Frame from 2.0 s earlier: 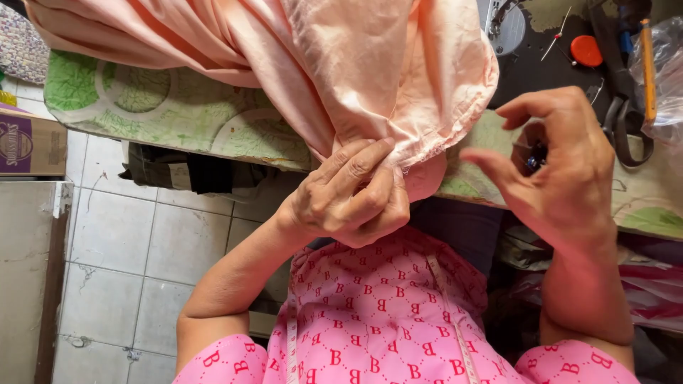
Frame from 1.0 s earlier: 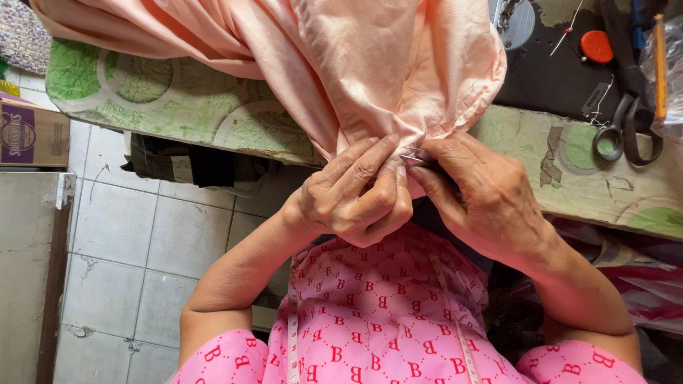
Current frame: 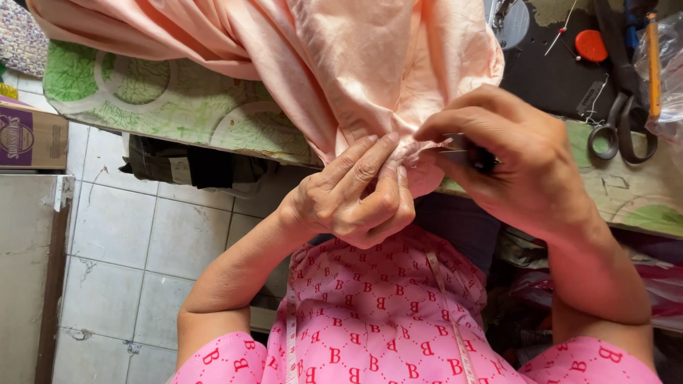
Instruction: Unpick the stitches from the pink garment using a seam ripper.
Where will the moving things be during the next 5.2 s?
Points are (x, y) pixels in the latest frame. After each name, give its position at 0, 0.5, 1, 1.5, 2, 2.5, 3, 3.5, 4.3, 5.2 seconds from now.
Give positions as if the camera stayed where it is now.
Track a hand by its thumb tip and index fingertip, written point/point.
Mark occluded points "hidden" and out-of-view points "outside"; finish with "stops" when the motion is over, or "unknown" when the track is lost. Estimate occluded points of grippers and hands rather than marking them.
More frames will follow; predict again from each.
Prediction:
peach-pink garment: (347, 66) (341, 66) (338, 62) (326, 60) (319, 59) (318, 58) (311, 54) (325, 52) (315, 55) (305, 54)
small dark blue thread snips (seam ripper): (470, 153) (445, 149) (483, 107) (523, 62) (511, 62) (465, 152) (466, 198) (493, 188) (497, 55) (505, 69)
left hand: (397, 185)/(402, 179) (396, 174)/(398, 169) (368, 172)/(369, 172) (387, 126)/(393, 111) (372, 107)/(368, 90) (400, 123)/(400, 104) (389, 85)/(399, 82) (408, 83)/(427, 68) (500, 133)/(466, 73) (428, 85)/(416, 57)
right hand: (423, 151)/(424, 133) (421, 122)/(443, 116) (557, 83)/(512, 64) (457, 60)/(468, 54) (448, 62)/(461, 57) (432, 120)/(420, 115) (454, 161)/(436, 159) (496, 156)/(461, 159) (484, 65)/(457, 72) (448, 73)/(453, 67)

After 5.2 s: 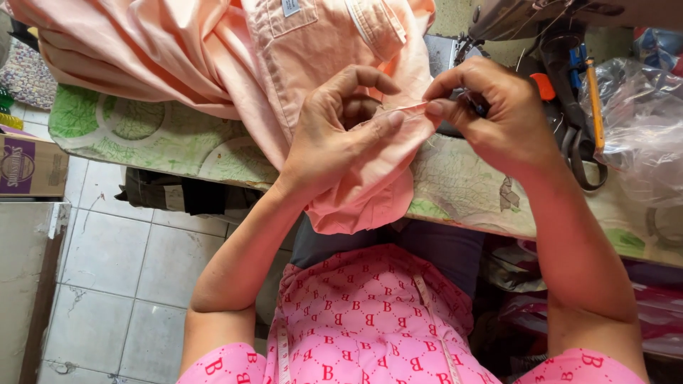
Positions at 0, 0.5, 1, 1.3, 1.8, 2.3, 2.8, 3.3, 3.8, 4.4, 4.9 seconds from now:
small dark blue thread snips (seam ripper): (474, 102) (454, 138) (477, 126) (447, 145) (505, 129) (443, 104) (444, 149) (461, 157) (435, 171) (475, 144) (451, 159)
left hand: (405, 117)/(394, 94) (397, 114)/(391, 100) (395, 113)/(384, 97) (400, 127)/(400, 107) (343, 126)/(369, 119) (380, 130)/(370, 101) (416, 155)/(409, 154) (406, 194)/(410, 180) (405, 189)/(409, 180) (402, 180)/(407, 181) (405, 180)/(401, 180)
right hand: (425, 106)/(429, 101) (399, 134)/(404, 120) (431, 113)/(446, 119) (439, 127)/(423, 128) (459, 111)/(462, 99) (388, 119)/(396, 104) (416, 133)/(409, 130) (413, 151)/(410, 145) (405, 158)/(398, 155) (419, 147)/(423, 134) (407, 148)/(403, 151)

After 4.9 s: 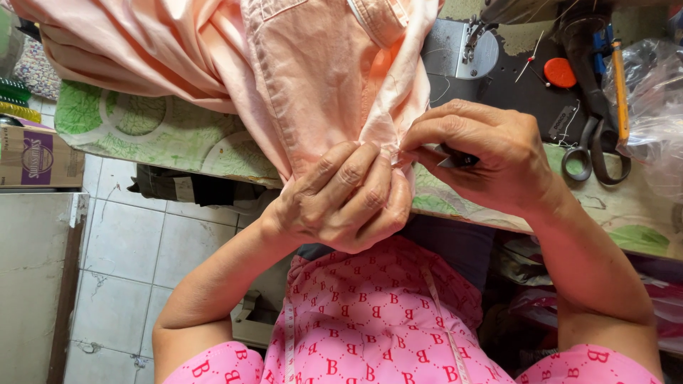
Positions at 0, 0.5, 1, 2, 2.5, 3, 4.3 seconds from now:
peach-pink garment: (299, 85) (298, 85) (299, 85) (309, 96) (306, 66) (294, 89) (284, 86)
small dark blue thread snips (seam ripper): (457, 157) (434, 177) (485, 125) (499, 73) (494, 89) (486, 111) hidden
left hand: (405, 180)/(401, 181) (401, 181)/(400, 175) (400, 177)/(397, 179) (391, 25)/outside unknown
right hand: (409, 145)/(404, 147) (408, 167)/(400, 142) (442, 112)/(442, 111) (498, 94)/(506, 49) (463, 97)/(467, 82) (461, 91)/(443, 72) (405, 40)/(412, 51)

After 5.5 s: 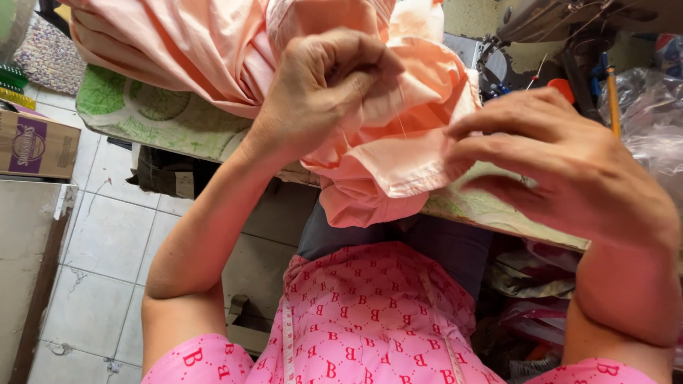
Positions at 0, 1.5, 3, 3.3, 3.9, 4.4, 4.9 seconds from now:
peach-pink garment: (320, 91) (311, 81) (320, 60) (293, 47) (312, 87) (306, 95) (316, 108)
small dark blue thread snips (seam ripper): hidden (501, 82) hidden hidden hidden hidden (453, 136)
left hand: (375, 74)/(400, 70) (375, 57)/(378, 83) (278, 132)/(281, 115) (222, 90)/(212, 95) (282, 170)/(291, 155) (370, 144)/(365, 123) (344, 78)/(353, 73)
right hand: (461, 180)/(454, 155) (435, 81)/(426, 65) (442, 78)/(441, 73) (451, 43)/(455, 22) (489, 88)/(451, 42) (444, 120)/(416, 104) (419, 131)/(407, 121)

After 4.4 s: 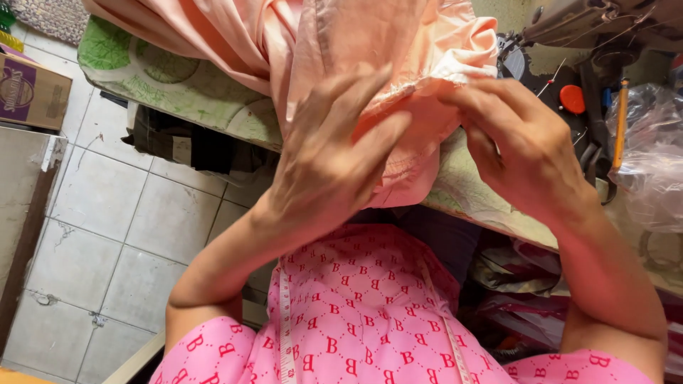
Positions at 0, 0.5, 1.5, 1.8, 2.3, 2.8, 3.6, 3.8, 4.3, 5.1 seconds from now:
peach-pink garment: (331, 69) (337, 84) (317, 63) (320, 62) (319, 63) (324, 63) stops
small dark blue thread snips (seam ripper): hidden (479, 130) hidden hidden (474, 97) (483, 98) hidden hidden hidden (488, 93)
left hand: (396, 130)/(393, 107) (370, 55)/(380, 50) (379, 72)/(390, 70) (411, 126)/(391, 83) (389, 85)/(383, 92) (397, 91)/(397, 90) (381, 114)/(399, 94) (393, 113)/(403, 96) (401, 104)/(404, 100) (404, 94)/(396, 91)
right hand: (473, 112)/(448, 91) (444, 120)/(432, 109) (426, 105)/(417, 101) (422, 88)/(407, 87) (420, 84)/(413, 79) (429, 89)/(430, 89) (415, 110)/(406, 101) (421, 102)/(416, 98) (424, 94)/(422, 99) (428, 84)/(429, 85)

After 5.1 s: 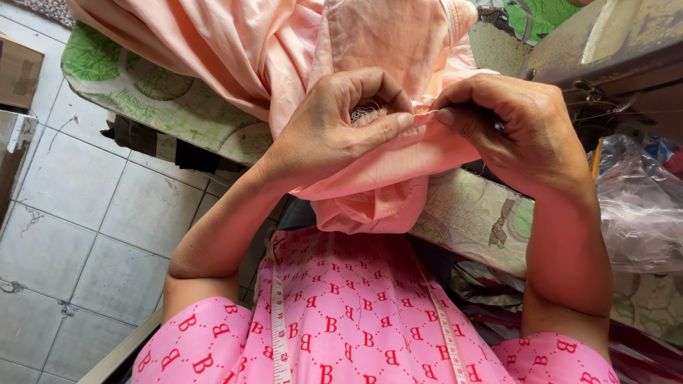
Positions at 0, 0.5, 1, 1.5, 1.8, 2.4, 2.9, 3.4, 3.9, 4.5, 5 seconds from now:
peach-pink garment: (333, 75) (332, 75) (326, 77) (326, 80) (325, 81) (324, 83) (323, 84) (325, 83) (327, 82) (338, 79) (372, 68)
small dark blue thread snips (seam ripper): (498, 127) (495, 127) hidden hidden hidden hidden hidden hidden hidden hidden (533, 126)
left hand: (416, 122)/(408, 118) (410, 127)/(407, 126) (384, 141)/(404, 134) (396, 146)/(409, 137) (408, 149)/(408, 139) (394, 147)/(404, 142) (394, 150)/(405, 144) (421, 162)/(411, 140) (404, 147)/(410, 140) (413, 138)/(406, 107) (417, 125)/(404, 89)
right hand: (439, 110)/(440, 112) (429, 119)/(436, 115) (434, 130)/(425, 142) (442, 158)/(425, 153) (437, 153)/(424, 149) (424, 148)/(418, 143) (423, 146)/(419, 144) (429, 135)/(425, 140) (433, 132)/(425, 139) (432, 137)/(442, 127) (497, 169)/(496, 151)

